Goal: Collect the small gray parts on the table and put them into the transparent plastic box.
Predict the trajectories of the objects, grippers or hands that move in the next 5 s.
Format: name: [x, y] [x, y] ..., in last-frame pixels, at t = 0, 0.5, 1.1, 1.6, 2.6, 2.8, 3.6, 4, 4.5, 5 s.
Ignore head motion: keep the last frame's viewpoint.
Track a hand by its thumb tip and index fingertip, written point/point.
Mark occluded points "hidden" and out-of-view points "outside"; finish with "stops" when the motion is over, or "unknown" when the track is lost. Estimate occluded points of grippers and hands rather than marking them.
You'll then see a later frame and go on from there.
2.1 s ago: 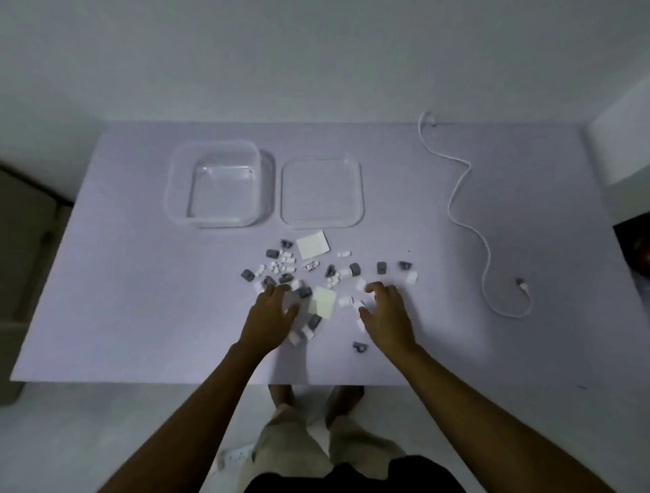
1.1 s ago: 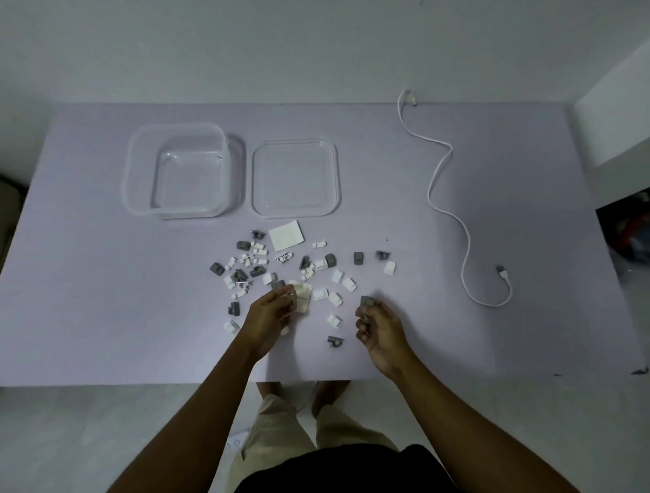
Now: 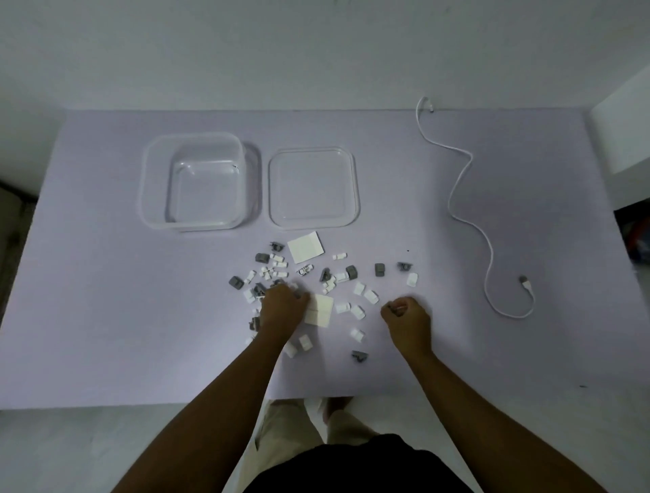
handful of small gray clips: [280, 302] [263, 302] [225, 269] hidden hidden hidden [224, 261] [216, 263] [193, 253] [215, 269]
handful of small gray clips: [396, 308] [344, 287] [278, 283] [286, 282] hidden hidden [322, 281] [291, 273] [286, 263] [287, 243]
left hand: [308, 290]/[294, 297] [274, 293]/[283, 286] [231, 257]/[225, 279] [238, 280]/[241, 264] [254, 270]/[236, 288] [273, 282]/[249, 285] [235, 254]/[233, 262] [227, 254]/[228, 267] [212, 230]/[208, 249] [238, 257]/[228, 262]
right hand: [383, 309]/[390, 311] [344, 276]/[336, 276] [276, 287]/[275, 276] [275, 278]/[279, 281] [328, 270]/[326, 293] [317, 266]/[326, 289] [305, 275]/[314, 284] [282, 250]/[283, 262] [282, 236]/[281, 252] [280, 243]/[278, 240]

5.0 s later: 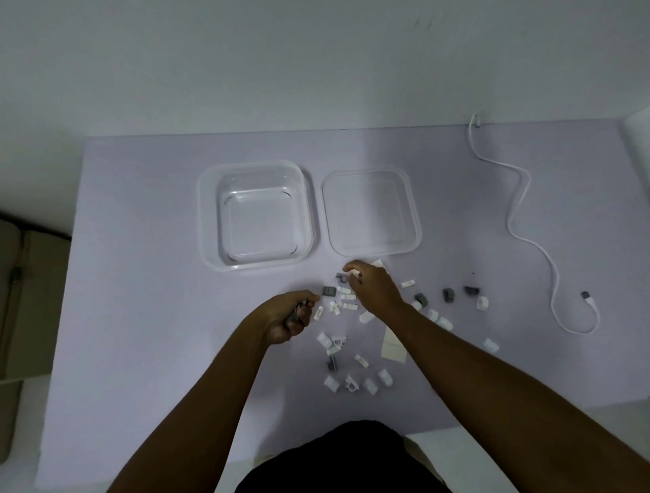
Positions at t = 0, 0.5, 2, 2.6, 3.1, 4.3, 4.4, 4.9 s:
transparent plastic box: [255, 215] [255, 215] [261, 224] [272, 280] [271, 286] stops
handful of small gray clips: [296, 314] hidden [253, 259] [252, 287] [252, 314] [242, 315] stops
handful of small gray clips: [356, 275] [365, 272] hidden hidden [278, 308] [255, 327] stops
left hand: [317, 299]/[310, 306] [330, 292]/[332, 272] [252, 265]/[241, 266] [258, 324]/[253, 319] [250, 319]/[244, 308] [209, 304]/[213, 319] [209, 304]/[213, 319] [213, 304]/[201, 305]
right hand: [350, 276]/[345, 273] [357, 267]/[360, 273] [288, 266]/[301, 274] [299, 325]/[317, 330] [272, 289]/[266, 300] [246, 306]/[246, 297] [248, 303]/[250, 287] [253, 293]/[253, 283]

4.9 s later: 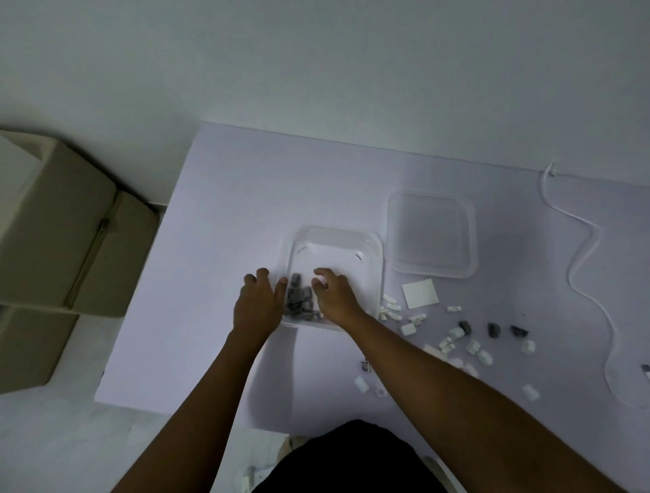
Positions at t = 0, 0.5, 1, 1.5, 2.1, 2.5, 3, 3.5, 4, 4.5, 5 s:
few small gray clips: hidden hidden hidden hidden [528, 335] [604, 344] [588, 343] [427, 309] [327, 304] [306, 292] [306, 292]
few small gray clips: hidden [480, 424] [487, 432] [544, 409] [535, 336] [575, 353] [506, 334] [521, 315] [420, 296] [330, 306] [297, 301]
left hand: [280, 280]/[267, 279] [395, 348]/[385, 343] [394, 372]/[393, 375] [464, 337]/[464, 344] [481, 326]/[466, 324] [510, 335]/[512, 336] [491, 342]/[504, 337] [371, 288]/[375, 300] [306, 300]/[302, 302] [288, 285]/[289, 276] [279, 304]/[275, 298]
right hand: [314, 280]/[314, 272] [462, 337]/[459, 339] [470, 432]/[464, 417] [525, 390]/[518, 391] [522, 339]/[524, 333] [565, 337]/[560, 342] [497, 331]/[507, 335] [518, 307]/[519, 317] [411, 277]/[409, 284] [320, 293]/[316, 296] [291, 306]/[283, 294]

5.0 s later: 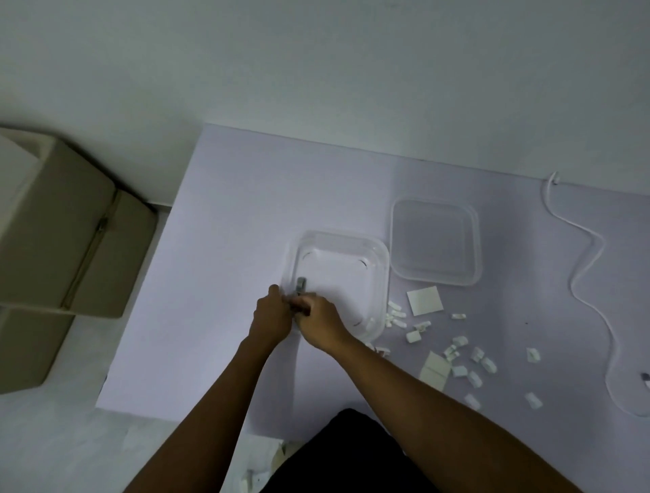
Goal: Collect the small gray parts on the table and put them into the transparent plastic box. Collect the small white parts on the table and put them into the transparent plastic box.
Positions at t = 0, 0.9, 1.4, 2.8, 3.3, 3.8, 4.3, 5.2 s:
handful of small white clips: hidden hidden hidden hidden [389, 343] [403, 336] [410, 335] [425, 335]
handful of small white clips: hidden hidden hidden [427, 346] [456, 354] [490, 364] [524, 374] [485, 352]
left hand: [284, 310]/[280, 304] [390, 341]/[390, 332] [383, 357]/[386, 343] [388, 343]/[367, 349] [397, 330]/[399, 339] [417, 339]/[406, 345] [457, 328]/[432, 319] [427, 317]/[430, 334]
right hand: [297, 312]/[288, 300] [430, 344]/[423, 336] [436, 366]/[430, 357] [426, 349]/[427, 341] [490, 358]/[485, 377] [462, 350]/[458, 338] [521, 359]/[521, 365] [473, 351]/[484, 350]

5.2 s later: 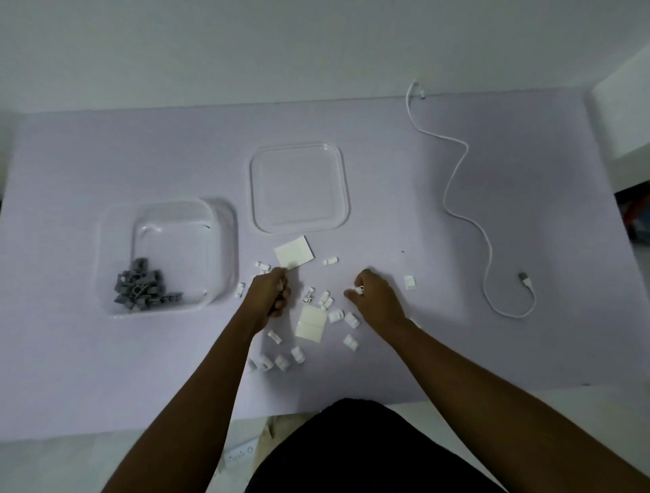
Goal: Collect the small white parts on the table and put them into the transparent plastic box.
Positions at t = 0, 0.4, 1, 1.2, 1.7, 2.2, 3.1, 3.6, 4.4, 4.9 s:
handful of small white clips: [280, 289] [288, 292] [300, 297] [308, 303] [314, 306] [324, 308] [340, 311] [342, 305] hidden hidden
handful of small white clips: [359, 290] [389, 294] [377, 307] [365, 309] [389, 317] [366, 322] [402, 327] [416, 320] [419, 330] [418, 332]
left hand: [283, 270]/[282, 287] [317, 294]/[294, 295] [297, 293]/[299, 304] [306, 302]/[311, 307] [326, 285]/[324, 307] [337, 306]/[336, 300] [347, 301]/[350, 306] [346, 306]/[369, 293] [371, 345]/[345, 326] [351, 340]/[341, 340]
right hand: [347, 292]/[358, 288] [380, 283]/[381, 288] [357, 310]/[370, 307] [356, 312]/[367, 309] [384, 307]/[378, 311] [347, 321]/[358, 313] [404, 315]/[387, 320] [414, 288]/[402, 307] [408, 327]/[413, 322] [407, 328]/[412, 330]

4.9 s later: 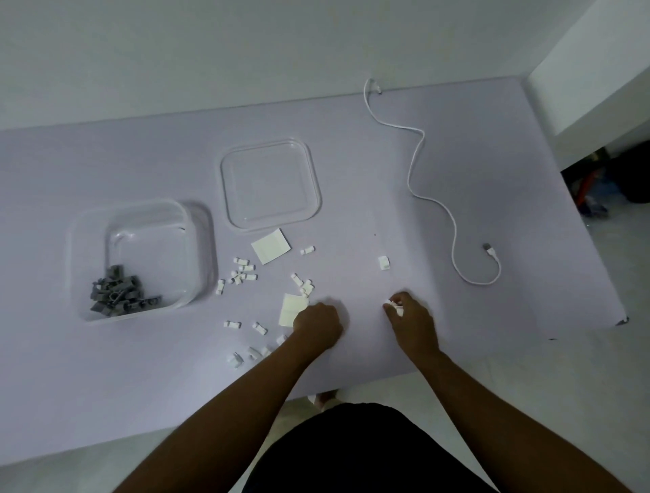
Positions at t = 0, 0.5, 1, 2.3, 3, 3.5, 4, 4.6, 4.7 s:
handful of small white clips: hidden [286, 309] [245, 304] [184, 290] [177, 291] stops
handful of small white clips: [396, 307] [361, 315] [331, 347] [228, 265] [154, 277] [162, 294] [182, 276] stops
left hand: [333, 323]/[325, 325] [295, 294]/[291, 304] [244, 282]/[260, 290] [179, 267]/[185, 283] [79, 269]/[61, 259] [70, 274]/[75, 272] [93, 275]/[77, 265] [250, 370]/[239, 343] [259, 373]/[244, 343]
right hand: [386, 305]/[390, 307] [348, 307]/[352, 311] [322, 351]/[323, 334] [206, 268]/[209, 259] [145, 285]/[144, 275] [157, 302]/[159, 286] [178, 272]/[163, 266] [284, 354]/[273, 332] [279, 362]/[268, 335]

